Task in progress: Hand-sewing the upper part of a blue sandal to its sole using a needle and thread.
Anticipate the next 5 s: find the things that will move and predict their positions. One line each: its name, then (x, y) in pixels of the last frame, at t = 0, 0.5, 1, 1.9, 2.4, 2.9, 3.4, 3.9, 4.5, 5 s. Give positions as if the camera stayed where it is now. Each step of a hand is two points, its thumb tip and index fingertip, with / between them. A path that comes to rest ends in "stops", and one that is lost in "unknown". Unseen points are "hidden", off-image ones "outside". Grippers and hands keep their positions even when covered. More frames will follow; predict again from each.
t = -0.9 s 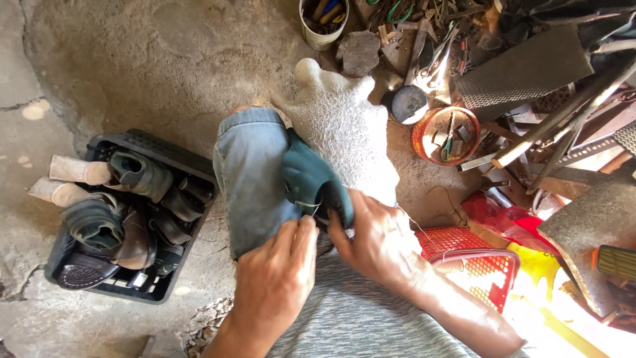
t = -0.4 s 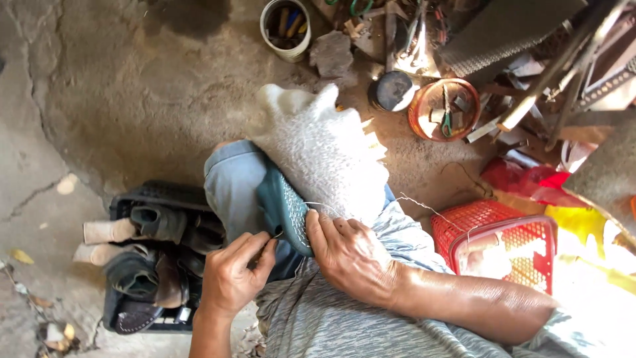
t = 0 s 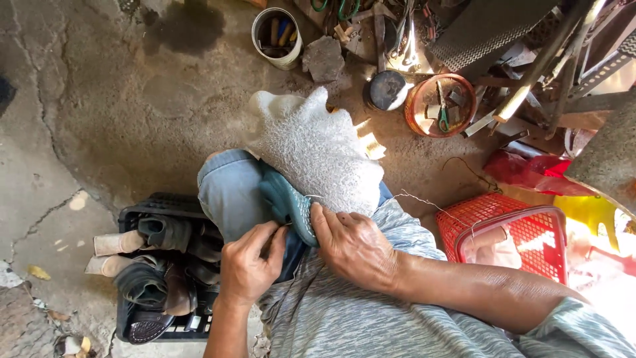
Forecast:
blue sandal: (290, 206) (279, 214) (277, 220) (280, 218) (282, 212) (284, 214) (283, 213) stops
sewing awl needle: (280, 228) hidden hidden (274, 256) (274, 265) (282, 256) (283, 265) (269, 242) (291, 259) (289, 235)
white thread: (316, 197) (299, 195) (289, 223) (289, 219) (286, 243) (303, 213) (295, 216) (284, 232) (286, 221) (289, 216)
left hand: (279, 233)/(279, 229) (264, 246)/(244, 222) (271, 251)/(243, 210) (289, 261)/(241, 253) (283, 259)/(269, 261) (299, 255)/(290, 246) (301, 257)/(301, 262) (279, 238)/(277, 239) (276, 245)/(278, 232) (274, 236)/(278, 228)
right hand: (324, 237)/(316, 202) (310, 202)/(309, 176) (301, 233)/(297, 231) (306, 228)/(284, 205) (337, 232)/(319, 235) (331, 259)/(293, 213) (320, 247)/(284, 214) (313, 246)/(279, 204) (312, 246)/(279, 201) (312, 245)/(281, 198)

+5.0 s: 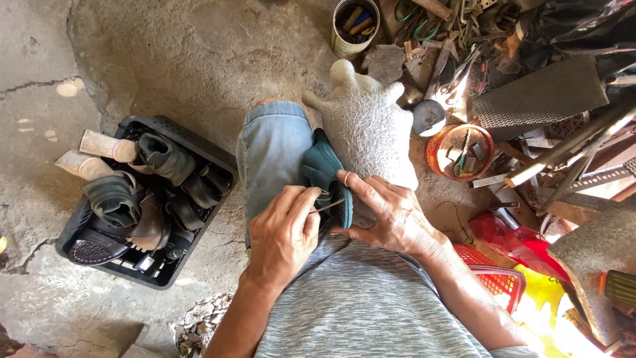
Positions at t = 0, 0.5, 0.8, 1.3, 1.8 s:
blue sandal: (328, 178) (330, 179) (332, 179) (331, 180) (340, 184)
sewing awl needle: (327, 206) (338, 208) (322, 209) (334, 211) (328, 232)
white thread: (336, 187) (346, 183) (344, 192) (346, 188) (402, 214)
left hand: (310, 201)/(320, 195) (323, 200)/(325, 197) (334, 228)/(329, 229) (331, 222)/(326, 212) (331, 245)/(327, 251)
right hand: (340, 225)/(347, 165) (343, 225)/(347, 164) (343, 226)/(346, 163) (348, 228)/(348, 171) (419, 199)/(433, 157)

